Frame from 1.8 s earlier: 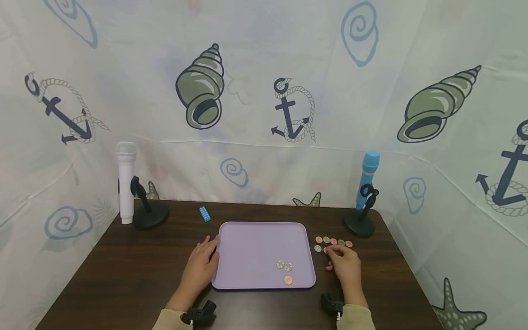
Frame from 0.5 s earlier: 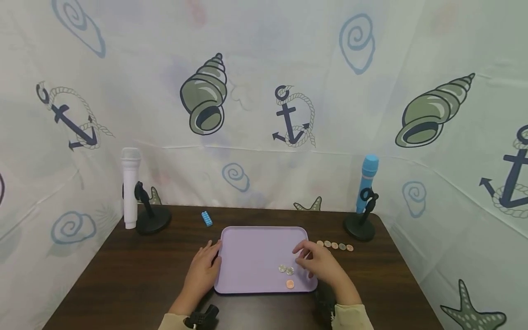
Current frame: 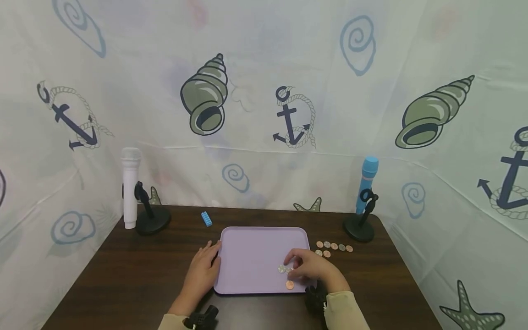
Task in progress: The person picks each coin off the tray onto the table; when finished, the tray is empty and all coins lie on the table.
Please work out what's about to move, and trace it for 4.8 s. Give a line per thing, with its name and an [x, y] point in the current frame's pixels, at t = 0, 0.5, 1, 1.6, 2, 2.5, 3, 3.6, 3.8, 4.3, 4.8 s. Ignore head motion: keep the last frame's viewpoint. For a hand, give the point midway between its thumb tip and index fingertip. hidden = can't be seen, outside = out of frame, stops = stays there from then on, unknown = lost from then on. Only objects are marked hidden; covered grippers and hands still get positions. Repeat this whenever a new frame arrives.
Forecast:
silver coin: [289, 270] [289, 271] [289, 270] [291, 267] [303, 251] [336, 247] [336, 254] stops
right hand: [280, 270] [282, 273] [282, 271] [285, 265] [297, 252] [332, 247] [332, 252] [332, 252] [331, 254] [329, 256] [335, 250]

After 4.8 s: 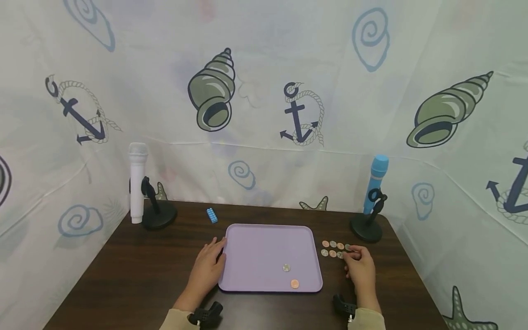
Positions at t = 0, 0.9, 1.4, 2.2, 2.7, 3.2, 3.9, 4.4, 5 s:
silver coin: [286, 268] [286, 268] [286, 268] [289, 268] hidden hidden hidden [318, 250] [351, 251]
right hand: [340, 249] [279, 268] [278, 269] [280, 270] [280, 270] [279, 268] [283, 267] [312, 247] [346, 248]

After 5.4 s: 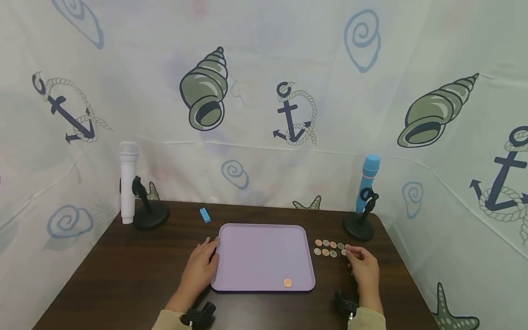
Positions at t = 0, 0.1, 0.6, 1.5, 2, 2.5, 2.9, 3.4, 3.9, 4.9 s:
copper coin: [287, 282] [287, 282] [287, 282] [287, 282] [287, 282] [287, 282] [284, 277] [284, 277] [290, 271] [301, 260]
right hand: [339, 249] [339, 251] [337, 253] [332, 241] [281, 265] [277, 277] [275, 276] [277, 279] [276, 281] [292, 257]

